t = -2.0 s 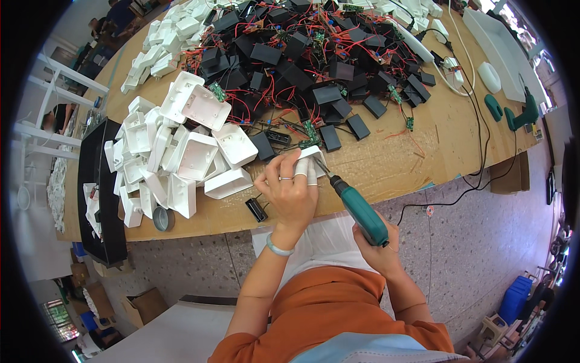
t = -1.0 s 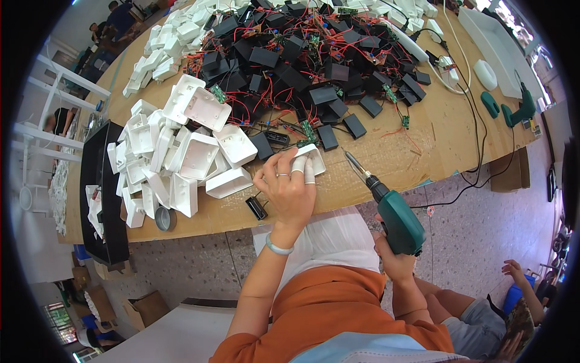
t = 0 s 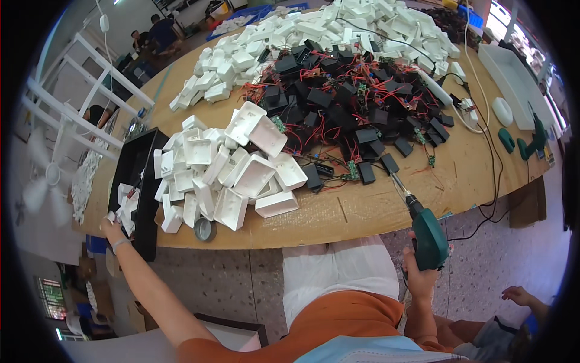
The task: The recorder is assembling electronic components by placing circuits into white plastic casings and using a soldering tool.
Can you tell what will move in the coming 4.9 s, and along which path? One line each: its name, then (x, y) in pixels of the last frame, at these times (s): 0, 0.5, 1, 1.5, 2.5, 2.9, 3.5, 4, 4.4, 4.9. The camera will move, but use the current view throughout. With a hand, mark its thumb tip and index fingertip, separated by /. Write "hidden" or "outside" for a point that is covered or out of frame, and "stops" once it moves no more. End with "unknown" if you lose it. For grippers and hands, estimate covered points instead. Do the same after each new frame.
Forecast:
green soldering gun: (427, 236) (430, 237) (444, 235) (444, 226) (423, 228) (421, 224) (429, 228) (425, 226) (424, 224) (419, 224)
white plastic casing: (267, 137) (264, 139) (354, 200) (356, 213) (356, 213) (356, 213) (360, 210) (356, 205) (351, 202) (342, 199)
left hand: (108, 212)/(107, 210) (250, 138)/(243, 119) (366, 216)/(375, 203) (302, 94)/(279, 81) (282, 168)/(282, 164) (328, 188)/(327, 183) (363, 207)/(360, 200) (358, 206)/(350, 191) (352, 207)/(340, 199) (342, 210)/(334, 201)
right hand: (406, 253)/(414, 233) (409, 253)/(418, 236) (423, 249)/(432, 232) (421, 244)/(430, 228) (412, 250)/(423, 232) (410, 246)/(421, 227) (417, 247)/(427, 230) (413, 246)/(423, 227) (412, 245)/(422, 228) (408, 245)/(417, 231)

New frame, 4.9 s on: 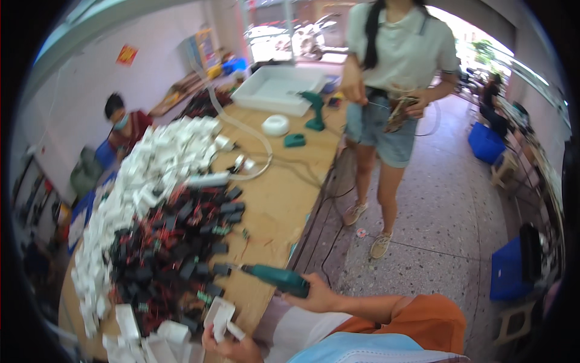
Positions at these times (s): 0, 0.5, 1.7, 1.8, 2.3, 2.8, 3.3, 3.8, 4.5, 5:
green soldering gun: (277, 278) (283, 278) (307, 278) (312, 278) (305, 299) (301, 304) (292, 305) (290, 305) (290, 303) (297, 297)
white plastic casing: (219, 315) (222, 314) (226, 308) (226, 309) (222, 313) (229, 310) stops
left hand: (229, 321)/(218, 320) (235, 327)/(229, 326) (239, 319)/(229, 319) (238, 320)/(229, 319) (228, 316)/(221, 315) (237, 313)/(231, 312) stops
right hand: (287, 296)/(282, 282) (286, 300)/(284, 290) (303, 301)/(298, 291) (304, 302)/(299, 291) (304, 317)/(302, 310) (306, 318)/(302, 313) (300, 317)/(293, 309) (297, 316)/(291, 310) (298, 313)/(294, 309) (305, 311)/(297, 305)

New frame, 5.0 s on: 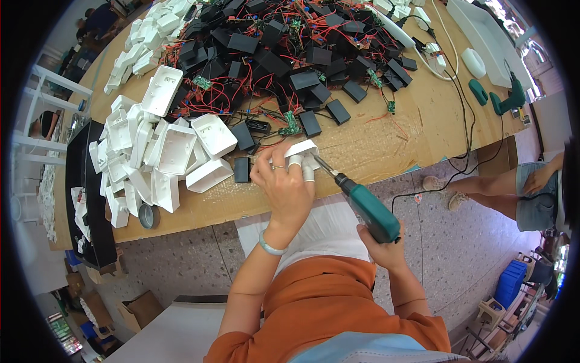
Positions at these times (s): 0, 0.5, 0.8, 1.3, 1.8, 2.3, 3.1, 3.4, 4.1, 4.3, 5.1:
green soldering gun: (371, 211) (397, 218) (397, 220) (370, 221) (361, 212) (358, 211) (375, 220) (396, 221) (408, 212) (414, 200) (406, 200)
white plastic casing: (300, 156) (301, 156) (299, 156) (297, 157) (299, 157) (300, 157) (301, 158) (302, 159) (301, 161) (203, 134) hidden
black battery box with wired circuit: (241, 170) (241, 170) (241, 170) (241, 170) (241, 170) (241, 170) (241, 170) (241, 170) (241, 170) (255, 181) hidden
left hand: (304, 167)/(298, 162) (304, 168)/(299, 162) (305, 170)/(301, 161) (301, 163)/(296, 155) (301, 164)/(297, 154) (302, 164)/(298, 154) (304, 164)/(299, 155) (303, 165)/(299, 159) (297, 162)/(292, 148) (196, 141)/(198, 126) (103, 171)/(90, 168)
right hand: (362, 229)/(363, 217) (372, 238)/(375, 217) (370, 239)/(374, 218) (353, 238)/(355, 224) (346, 229)/(348, 217) (346, 226)/(346, 217) (357, 235)/(360, 225) (369, 237)/(372, 218) (380, 231)/(386, 210) (390, 222)/(398, 201) (379, 222)/(387, 200)

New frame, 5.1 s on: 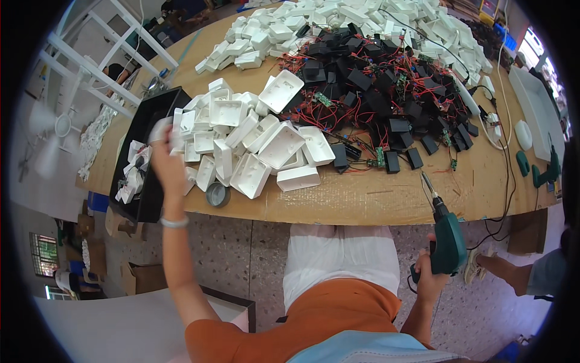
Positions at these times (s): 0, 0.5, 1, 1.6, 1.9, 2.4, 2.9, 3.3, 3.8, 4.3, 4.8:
green soldering gun: (448, 240) (455, 239) (455, 241) (453, 242) (449, 245) (449, 247) (425, 261) (429, 266) (434, 264) (441, 259) (436, 259)
white plastic casing: (282, 147) (359, 180) (371, 192) (371, 192) (371, 192) (371, 192) (385, 192) (391, 183) stops
black battery box with wired circuit: hidden hidden hidden hidden hidden hidden (337, 187) (342, 197) (337, 198) (274, 182) (302, 190)
left hand: (181, 138)/(167, 130) (342, 188)/(348, 171) (328, 133)/(336, 116) (322, 158)/(326, 149) (315, 157)/(310, 137) (301, 116)/(300, 103) (369, 197)/(378, 182) (339, 150)/(345, 143) (347, 173)/(356, 153) (322, 125)/(315, 113) (368, 186)/(369, 160)
right hand: (422, 256)/(433, 238) (431, 250)/(442, 233) (431, 251)/(443, 234) (427, 254)/(439, 236) (424, 256)/(436, 239) (423, 259)/(434, 241) (406, 272)/(412, 256) (406, 274)/(413, 259) (409, 271)/(417, 255) (416, 267)/(424, 251) (412, 267)/(420, 250)

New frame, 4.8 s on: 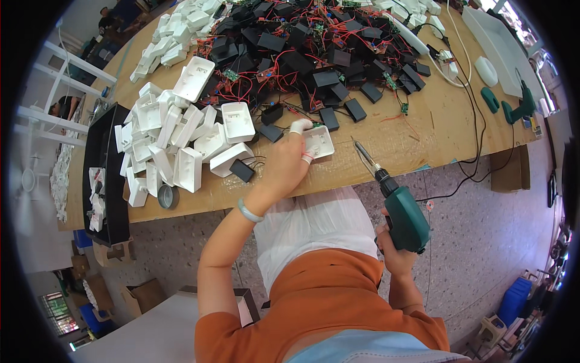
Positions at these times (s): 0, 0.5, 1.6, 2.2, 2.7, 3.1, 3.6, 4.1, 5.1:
green soldering gun: (405, 217) (405, 219) (401, 225) (364, 211) (360, 207) (361, 205) (362, 204) (361, 204) (395, 221)
left hand: (312, 151)/(306, 123) (315, 168)/(310, 148) (315, 174)/(313, 165) (317, 152)/(315, 142) stops
right hand: (380, 229)/(385, 210) (379, 231)/(383, 212) (377, 236)/(380, 218) (353, 227)/(358, 214) (350, 221)/(356, 206) (350, 221)/(355, 209) (350, 220)/(356, 209) (351, 220)/(356, 211) (370, 230)/(375, 232)

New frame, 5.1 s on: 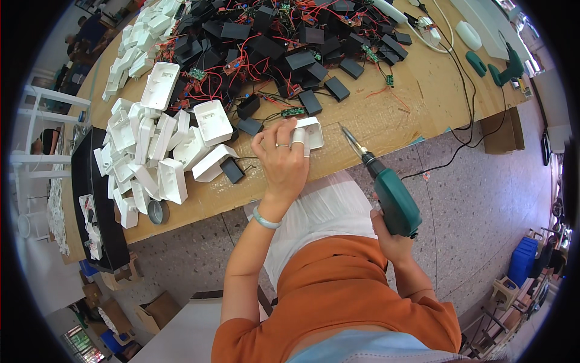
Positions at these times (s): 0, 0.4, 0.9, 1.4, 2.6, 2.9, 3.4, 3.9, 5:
green soldering gun: (395, 201) (394, 202) (389, 208) (363, 199) (358, 192) (357, 191) (356, 190) (355, 190) (419, 183)
left hand: (300, 140)/(299, 130) (302, 142)/(298, 132) (296, 180)/(303, 166) (302, 143)/(298, 135) (300, 143)/(297, 141) (301, 143)/(298, 140) (301, 144)/(298, 140) (301, 142)/(299, 139) (291, 139)/(287, 128)
right hand: (371, 213)/(376, 214) (372, 214)/(377, 217) (368, 219)/(374, 212) (353, 216)/(357, 202) (350, 209)/(354, 196) (350, 208)/(353, 195) (350, 208)/(355, 200) (351, 207)/(354, 199) (391, 200)/(398, 181)

